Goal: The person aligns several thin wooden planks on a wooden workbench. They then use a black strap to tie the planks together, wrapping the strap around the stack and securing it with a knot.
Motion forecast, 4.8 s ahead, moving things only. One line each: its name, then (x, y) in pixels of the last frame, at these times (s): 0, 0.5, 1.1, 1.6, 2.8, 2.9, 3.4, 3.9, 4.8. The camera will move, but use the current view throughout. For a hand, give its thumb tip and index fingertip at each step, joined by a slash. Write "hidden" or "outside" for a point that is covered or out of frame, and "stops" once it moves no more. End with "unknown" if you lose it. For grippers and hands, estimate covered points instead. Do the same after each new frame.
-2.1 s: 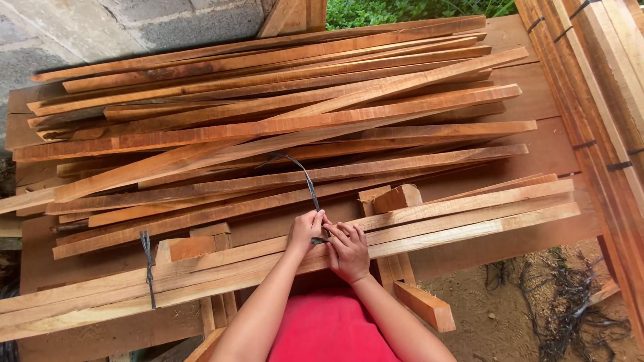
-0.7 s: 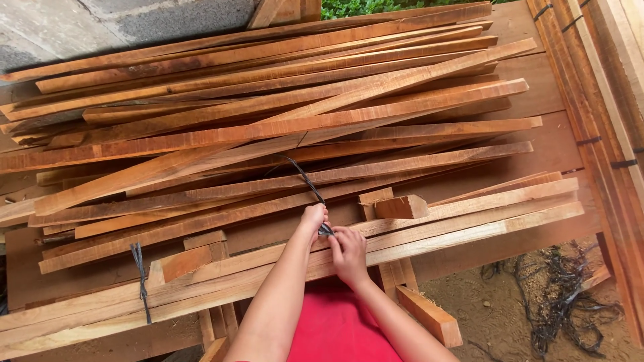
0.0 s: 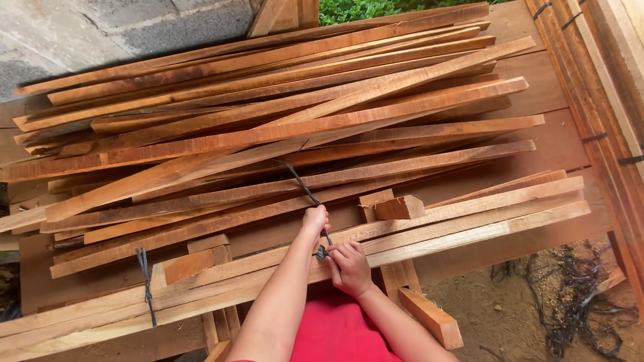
black plastic strap: (318, 204) (330, 202) (320, 204) (318, 204) (331, 220) (332, 216) (329, 210) (324, 206) (326, 220)
left hand: (324, 209)/(329, 217) (331, 205)/(334, 220) (322, 207)/(328, 214) (321, 206)/(329, 214) (335, 225)/(338, 229) (335, 219)/(338, 226) (327, 211)/(334, 220) (323, 208)/(330, 215) (328, 207)/(331, 212)
right hand: (325, 256)/(328, 259) (325, 253)/(329, 254) (332, 228)/(329, 242) (326, 254)/(326, 255) (323, 257)/(326, 257) (323, 258)/(326, 258) (329, 245)/(330, 253) (327, 256)/(327, 260) (322, 234)/(322, 233)

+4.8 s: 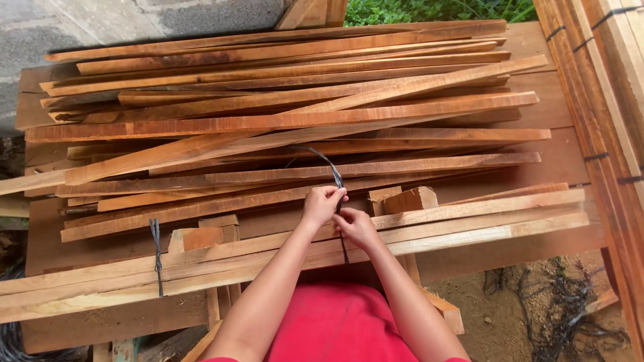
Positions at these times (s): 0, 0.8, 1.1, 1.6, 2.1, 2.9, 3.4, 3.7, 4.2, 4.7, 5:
black plastic strap: (339, 204) (346, 208) (341, 207) (337, 213) (338, 221) (336, 220) (339, 220) stops
left hand: (342, 191)/(345, 197) (339, 220)/(339, 217) (338, 221)/(339, 218) (339, 219)/(338, 217) (339, 220)/(338, 215) (337, 205)/(334, 208) (342, 199)/(339, 202) (345, 205)/(343, 202) stops
right hand: (334, 218)/(333, 218) (344, 222)/(338, 213) (345, 222)/(343, 220) (346, 224)/(344, 212) (343, 223)/(345, 219) (340, 232)/(348, 240) (337, 241)/(344, 245) (341, 226)/(346, 226) (342, 236)/(343, 237) (335, 234)/(341, 229) (336, 234)/(340, 238)

